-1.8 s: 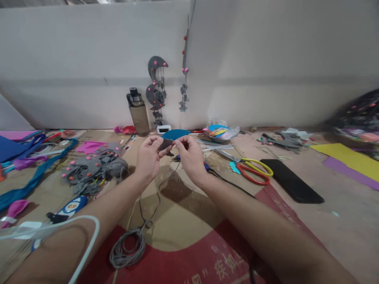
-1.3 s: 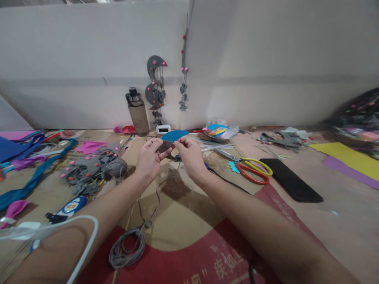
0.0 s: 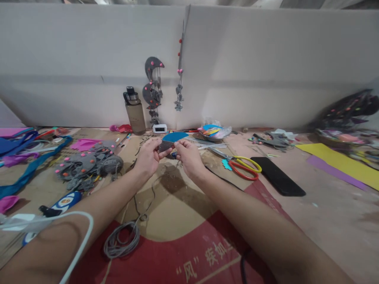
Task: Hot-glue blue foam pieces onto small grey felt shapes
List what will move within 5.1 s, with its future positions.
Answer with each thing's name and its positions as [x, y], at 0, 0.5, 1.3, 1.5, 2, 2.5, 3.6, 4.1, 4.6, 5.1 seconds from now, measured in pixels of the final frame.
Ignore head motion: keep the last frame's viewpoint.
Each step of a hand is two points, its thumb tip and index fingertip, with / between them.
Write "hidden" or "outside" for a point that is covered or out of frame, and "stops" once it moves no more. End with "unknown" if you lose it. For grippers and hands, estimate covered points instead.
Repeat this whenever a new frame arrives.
left hand: [161, 140]/[161, 141] [162, 143]/[160, 143] [167, 143]/[167, 141] [167, 143]/[166, 143] [174, 152]/[168, 147] [171, 149]/[169, 149] [170, 145]/[170, 146] stops
right hand: [175, 142]/[176, 146] [174, 143]/[174, 147] [178, 141]/[178, 145] [177, 142]/[176, 146] [175, 146]/[174, 150] [172, 148]/[171, 145] [176, 147]/[180, 139] [175, 148]/[177, 140] [178, 145]/[179, 137] [179, 146]/[178, 140]

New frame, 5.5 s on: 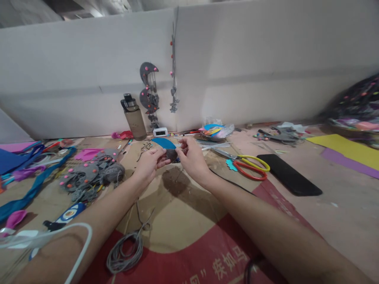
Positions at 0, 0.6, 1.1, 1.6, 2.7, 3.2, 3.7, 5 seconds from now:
grey felt shape with blue foam piece: [167, 147] [150, 139] [151, 139] [164, 144] [171, 148] [172, 148] [172, 146] [164, 138]
left hand: [167, 150]/[167, 152] [151, 142]/[149, 143] [151, 141]/[150, 140] [161, 148]/[163, 147] [168, 152]/[171, 150] [170, 152]/[172, 151] [170, 149]/[171, 149] [162, 140]/[164, 141]
right hand: [179, 149]/[179, 142] [153, 183]/[154, 185] [141, 194]/[144, 194] [176, 152]/[178, 142] [179, 154]/[177, 146] [179, 153]/[178, 146] [180, 151]/[180, 143] [178, 146]/[179, 143]

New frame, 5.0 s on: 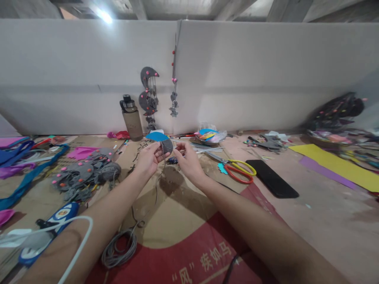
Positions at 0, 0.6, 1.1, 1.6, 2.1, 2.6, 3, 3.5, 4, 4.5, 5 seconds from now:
grey felt shape with blue foam piece: [162, 140] [169, 142] [165, 142] [158, 141] [160, 139] [157, 139] [150, 136] [151, 136] [154, 139] stops
blue hot glue gun: [173, 161] [173, 161] [173, 161] [173, 161] [173, 161] [173, 161] [183, 160] [187, 141] [179, 142] stops
left hand: [160, 143]/[162, 143] [170, 146]/[170, 147] [165, 146]/[164, 147] [159, 144]/[157, 145] [160, 142]/[159, 142] [157, 143]/[155, 144] [151, 139]/[149, 140] [153, 141]/[151, 142] [157, 143]/[155, 144] stops
right hand: [176, 149]/[176, 146] [178, 146]/[177, 147] [179, 145]/[180, 143] [177, 154]/[179, 152] [166, 161]/[161, 168] [160, 175]/[166, 179] [188, 162]/[192, 163] [185, 154]/[185, 146] [179, 153]/[177, 145] stops

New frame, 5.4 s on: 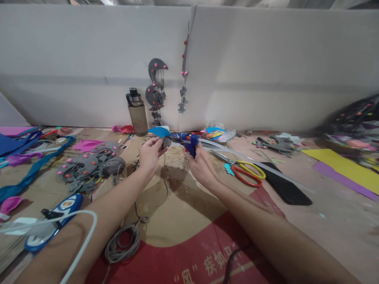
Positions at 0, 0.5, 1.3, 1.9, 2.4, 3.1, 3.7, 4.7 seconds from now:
grey felt shape with blue foam piece: [161, 135] [161, 134] [160, 134] [160, 135] [161, 135] [167, 133] [172, 136] [174, 137]
blue hot glue gun: [188, 141] [191, 140] [196, 138] [192, 140] [195, 139] [187, 154] stops
left hand: [163, 139]/[161, 139] [162, 139]/[160, 138] [162, 139]/[159, 138] [161, 140]/[159, 140] [161, 140]/[160, 139] [166, 138]/[165, 136] [172, 140]/[171, 139] [174, 142]/[171, 141]
right hand: [187, 151]/[186, 141] [189, 150]/[191, 138] [192, 147]/[193, 135] [188, 150]/[190, 138] [190, 148]/[192, 137] [186, 151]/[190, 148] [184, 141]/[183, 141] [189, 138]/[188, 141]

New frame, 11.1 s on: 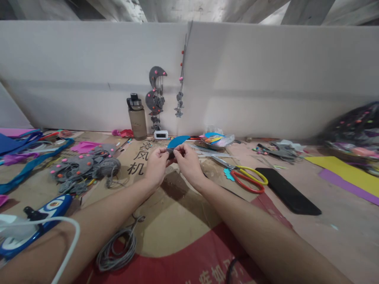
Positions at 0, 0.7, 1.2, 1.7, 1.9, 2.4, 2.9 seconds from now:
grey felt shape with blue foam piece: [176, 145] [161, 141] [151, 138] [151, 137] [153, 135] [159, 135] [158, 136]
blue hot glue gun: hidden [190, 162] [190, 162] [190, 162] [190, 162] [186, 158] [185, 138]
coil of grey cord: [117, 250] [122, 240] [141, 220] [152, 191] [144, 191] stops
left hand: [171, 152]/[171, 149] [156, 145]/[154, 145] [147, 142]/[144, 143] [147, 141]/[145, 142] [148, 139]/[146, 140] [154, 139]/[152, 139] [156, 140]/[153, 139]
right hand: [176, 150]/[175, 152] [169, 153]/[168, 158] [164, 152]/[164, 155] [169, 186]/[171, 189] [185, 147]/[191, 162] [189, 163]/[191, 163] [181, 150]/[181, 143]

